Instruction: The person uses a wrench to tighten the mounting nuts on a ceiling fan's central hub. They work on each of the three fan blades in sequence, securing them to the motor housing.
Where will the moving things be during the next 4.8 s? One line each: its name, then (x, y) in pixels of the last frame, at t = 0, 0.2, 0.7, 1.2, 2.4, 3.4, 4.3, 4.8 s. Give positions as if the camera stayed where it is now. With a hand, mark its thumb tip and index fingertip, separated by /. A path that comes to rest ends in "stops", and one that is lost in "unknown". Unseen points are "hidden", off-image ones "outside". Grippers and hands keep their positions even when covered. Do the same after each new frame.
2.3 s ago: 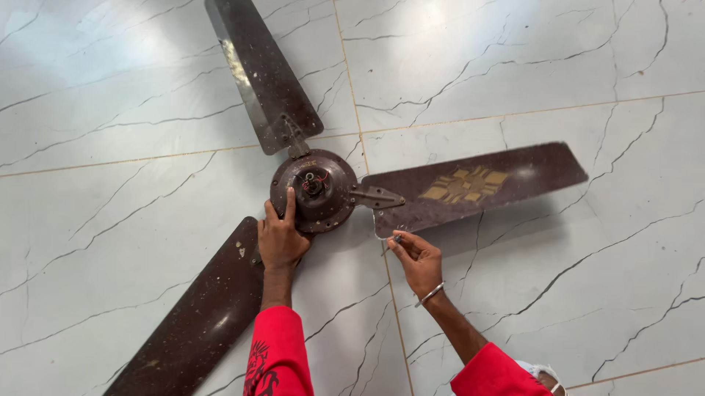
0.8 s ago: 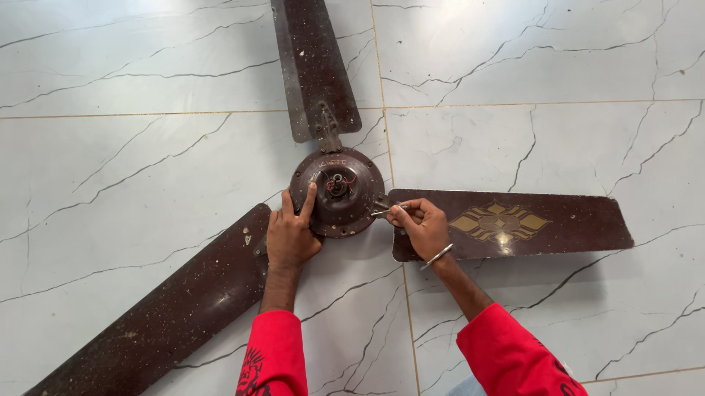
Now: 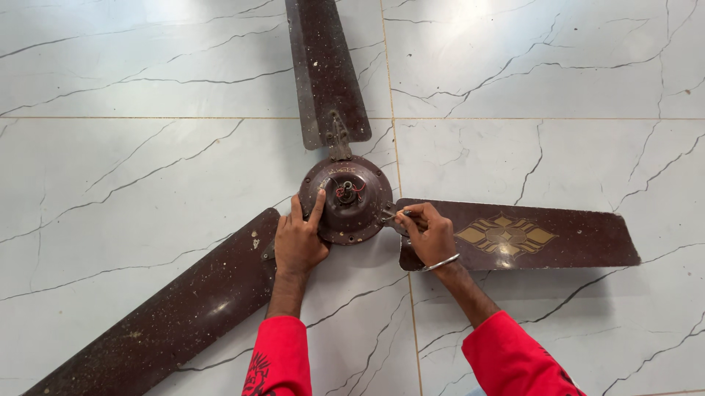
right hand: (403, 215)/(407, 211) (403, 216)/(404, 209) (401, 218)/(402, 206) (392, 220)/(390, 211) (393, 214)/(403, 220) (393, 209)/(409, 215) (409, 214)/(405, 210) (394, 224)/(394, 216)

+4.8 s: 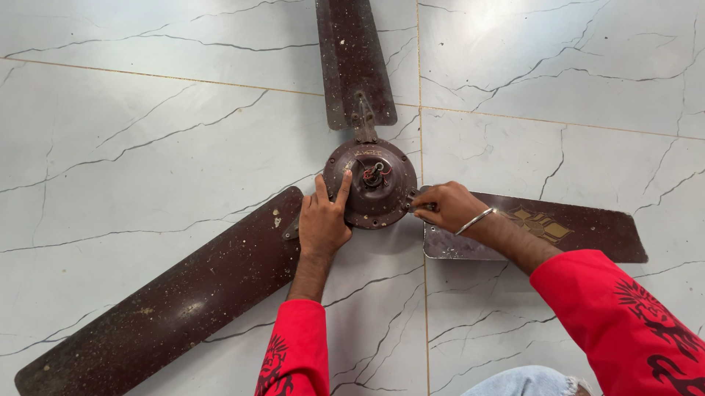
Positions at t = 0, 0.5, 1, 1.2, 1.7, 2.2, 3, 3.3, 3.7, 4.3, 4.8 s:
right hand: (415, 215)/(415, 207) (417, 216)/(415, 209) (429, 208)/(426, 206) (432, 206)/(429, 206) (421, 205)/(422, 205) (422, 209)/(431, 204) (417, 202)/(427, 204) (417, 201)/(420, 213) (423, 199)/(420, 194) (424, 194)/(423, 190) (422, 206)/(429, 203)

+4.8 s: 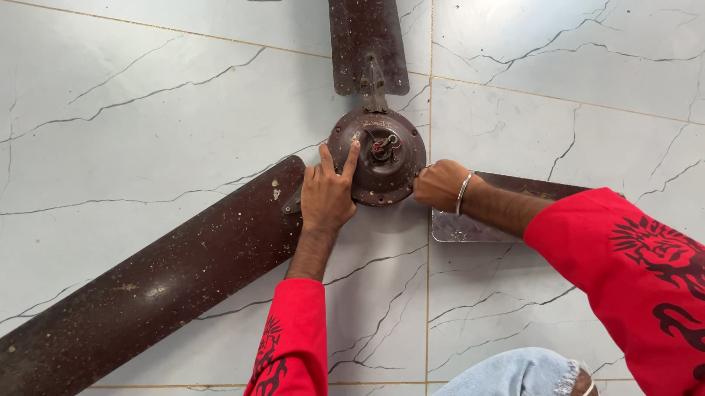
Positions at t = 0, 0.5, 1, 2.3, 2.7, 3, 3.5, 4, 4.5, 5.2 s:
small metal wrench: hidden (418, 182) hidden hidden (466, 233) (464, 228) (462, 220) (457, 216) (463, 213) (454, 208)
left hand: (336, 187)/(355, 141) (334, 189)/(354, 141) (332, 191)/(352, 143) (333, 194)/(352, 147) (335, 196)/(356, 148) stops
right hand: (427, 187)/(434, 185) (417, 179)/(428, 197) (466, 230)/(481, 180) (471, 250)/(464, 206) (473, 256)/(465, 213) (466, 254)/(465, 208) (454, 233)/(465, 207) (466, 220)/(463, 208) (437, 257)/(457, 199) (424, 258)/(455, 205)

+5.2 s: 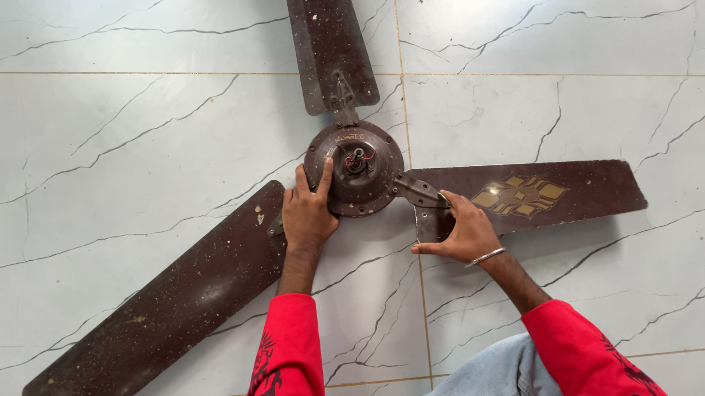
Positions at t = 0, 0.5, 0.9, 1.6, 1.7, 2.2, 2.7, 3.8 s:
left hand: (326, 205)/(329, 158) (328, 206)/(330, 158) (324, 205)/(332, 158) (333, 218)/(313, 161) (329, 212)/(313, 162) (317, 214)/(301, 180) (304, 204)/(305, 201) (287, 205)/(299, 187)
right hand: (415, 254)/(445, 193) (400, 235)/(443, 194) (398, 233)/(443, 197) (402, 236)/(441, 199) (403, 236)/(441, 200) (405, 236)/(439, 202) (444, 207)/(437, 197) (444, 207)/(437, 197)

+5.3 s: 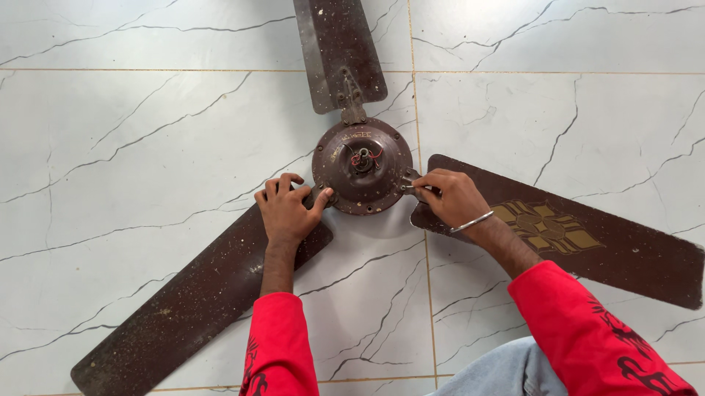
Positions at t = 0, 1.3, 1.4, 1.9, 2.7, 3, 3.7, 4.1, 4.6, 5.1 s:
small metal wrench: (413, 187) hidden hidden (414, 172) stops
right hand: (419, 190)/(415, 183) (415, 165)/(420, 163) (414, 165)/(425, 165) (425, 165)/(437, 173) (422, 165)/(427, 162) (424, 160)/(431, 164) (416, 159)/(421, 162) (419, 166)/(423, 162) (417, 162)/(419, 158) (424, 175)/(421, 169)

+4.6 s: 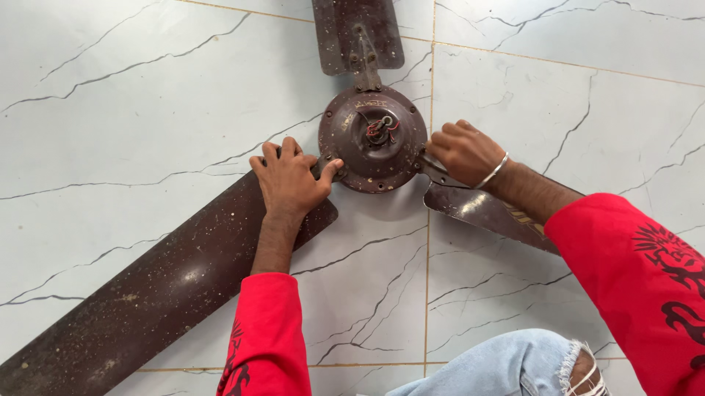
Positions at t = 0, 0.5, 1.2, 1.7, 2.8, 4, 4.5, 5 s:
right hand: (432, 152)/(433, 149) (437, 166)/(432, 160) (427, 163)/(428, 162) (437, 162)/(437, 158) (431, 160)/(447, 165) (439, 157)/(454, 157) (430, 154)/(434, 172) (437, 166)/(449, 157)

